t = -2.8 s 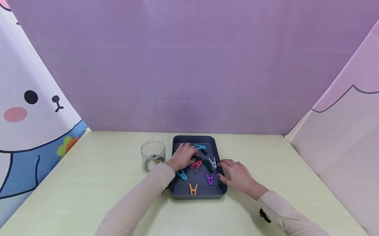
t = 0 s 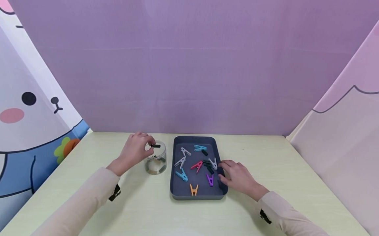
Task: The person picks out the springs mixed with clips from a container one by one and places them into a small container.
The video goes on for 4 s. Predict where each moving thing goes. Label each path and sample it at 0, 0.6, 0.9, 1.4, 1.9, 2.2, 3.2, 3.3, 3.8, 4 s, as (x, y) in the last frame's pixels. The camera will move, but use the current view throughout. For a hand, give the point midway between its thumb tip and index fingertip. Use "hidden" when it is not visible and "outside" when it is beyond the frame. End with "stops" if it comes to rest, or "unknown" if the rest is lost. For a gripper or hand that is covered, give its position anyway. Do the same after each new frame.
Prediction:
left hand: (151, 147) (151, 149) (151, 149) (152, 148) (159, 145) (167, 146) (197, 159) (199, 160) (203, 160) (203, 161)

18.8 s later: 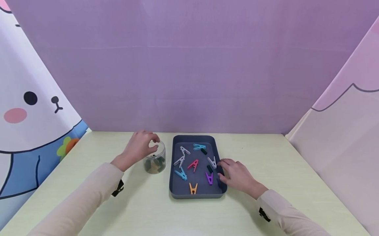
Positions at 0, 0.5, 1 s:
left hand: (156, 145) (173, 150) (187, 161)

